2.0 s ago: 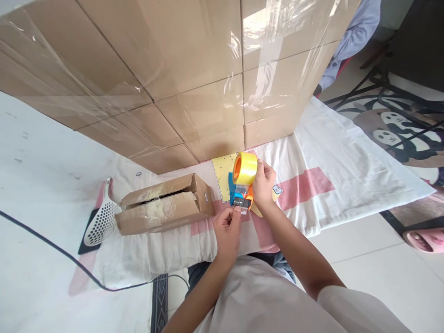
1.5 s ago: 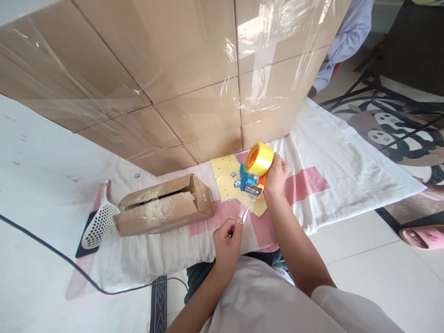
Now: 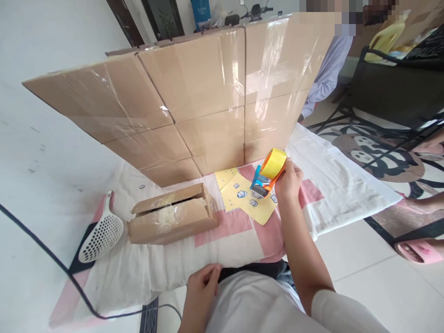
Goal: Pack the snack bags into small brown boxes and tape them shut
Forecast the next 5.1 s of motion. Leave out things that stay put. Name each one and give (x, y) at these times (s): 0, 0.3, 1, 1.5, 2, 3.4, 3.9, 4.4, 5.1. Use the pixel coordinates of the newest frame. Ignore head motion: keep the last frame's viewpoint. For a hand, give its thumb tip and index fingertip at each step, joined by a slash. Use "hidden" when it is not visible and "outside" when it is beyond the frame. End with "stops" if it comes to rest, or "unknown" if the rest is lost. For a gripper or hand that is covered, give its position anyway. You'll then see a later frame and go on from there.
orange and blue tape dispenser with yellow roll: (269, 173) (264, 179) (252, 188) (251, 195) (282, 187) (286, 175) stops
strip of clear tape: hidden hidden hidden hidden hidden (173, 231) (173, 204) (170, 201) (178, 196)
left hand: (222, 262)/(223, 276) (223, 249)/(217, 233) (236, 225)/(236, 236) (239, 228)/(239, 237) (234, 228)/(237, 231) unknown
right hand: (287, 156)/(282, 167) (280, 162)/(276, 174) (270, 173)/(264, 181) (262, 175)/(261, 177) (299, 173)/(296, 177) (185, 213)/(192, 223) (179, 191)/(185, 194) (190, 181)/(195, 161) (245, 180)/(242, 179)

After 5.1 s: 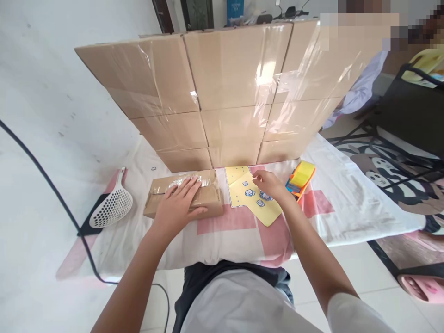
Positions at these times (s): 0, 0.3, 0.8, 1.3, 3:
small blue and white sticker: hidden hidden (245, 189) (241, 189) (221, 194)
left hand: (205, 205)/(202, 183) (205, 205)/(203, 183) (239, 230)/(245, 232) (248, 217)/(251, 218) unknown
right hand: (255, 180)/(253, 179) (250, 189)/(246, 187) (250, 189)/(248, 189) (244, 188)/(243, 187) (224, 194)/(220, 187)

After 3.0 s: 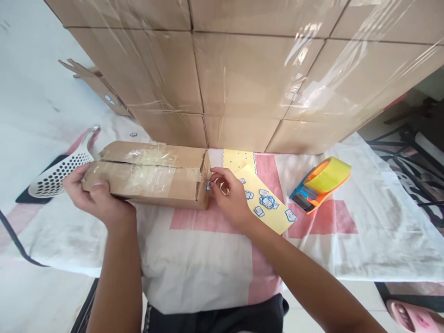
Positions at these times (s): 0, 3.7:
yellow sticker sheet: (264, 200) (275, 210)
right hand: (213, 184)/(209, 173) (428, 244)/outside

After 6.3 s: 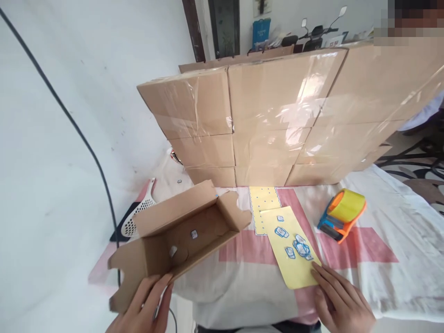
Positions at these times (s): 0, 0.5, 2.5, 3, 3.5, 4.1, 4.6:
small brown cardboard box: (175, 186) (224, 230) stops
green and white drink carton: hidden hidden (171, 144) (165, 151) (144, 173) (218, 228) (224, 233)
yellow sticker sheet: (291, 245) (294, 242) (293, 235) stops

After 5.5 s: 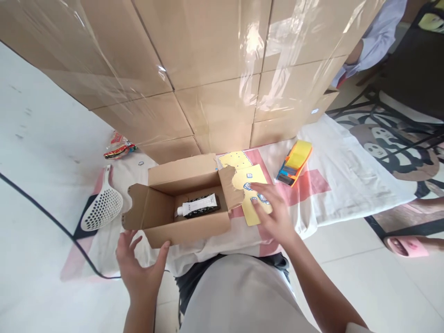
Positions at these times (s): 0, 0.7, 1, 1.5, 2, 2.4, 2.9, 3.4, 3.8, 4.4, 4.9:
orange and blue tape dispenser with yellow roll: (295, 163) (295, 163) (295, 163) (295, 163) (293, 162) (292, 163) (293, 163) (293, 163) (293, 163) (292, 167) (257, 163)
left hand: (170, 241)/(123, 230) (165, 215)/(136, 189) (178, 210)/(184, 197) (186, 212)/(189, 198) (188, 211)/(179, 190) (189, 204)/(188, 191) (187, 207)/(184, 193) (188, 205)/(186, 193) (187, 204)/(185, 196) (198, 210)/(185, 192) (207, 209)/(189, 195)
right hand: (250, 201)/(244, 188) (215, 187)/(212, 157) (222, 184)/(213, 164) (311, 159)/(310, 156) (311, 155)/(299, 163) (309, 156)/(298, 162) (308, 157)/(298, 161) (308, 157)/(300, 162) (309, 156)/(300, 162) (308, 158)/(296, 165) (270, 146)/(268, 165)

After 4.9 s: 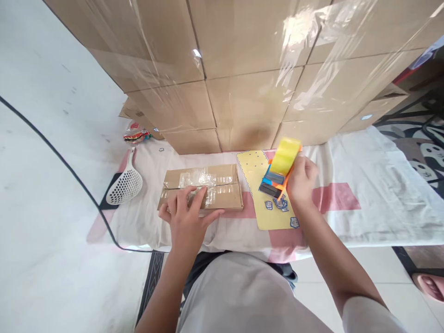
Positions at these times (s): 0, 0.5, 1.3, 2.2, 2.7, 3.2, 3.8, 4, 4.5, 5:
orange and blue tape dispenser with yellow roll: (280, 167) (276, 173) (272, 179) (269, 183) (272, 179) (281, 173) (281, 176) (277, 176) (278, 178) (279, 179)
left hand: (221, 207)/(206, 190) (268, 227)/(265, 220) (262, 216)/(255, 199) (254, 209)/(256, 205) (260, 207)/(263, 203) (274, 208)/(269, 209) (265, 195)/(267, 203) (265, 196)/(267, 205) (268, 202)/(272, 213) (271, 205)/(274, 219)
right hand: (301, 152)/(294, 172) (290, 162)/(283, 177) (285, 160)/(281, 177) (273, 164)/(274, 182) (279, 158)/(276, 175) (293, 155)/(283, 170) (288, 158)/(284, 174) (284, 157)/(281, 173) (284, 155)/(285, 173) (285, 154)/(286, 173)

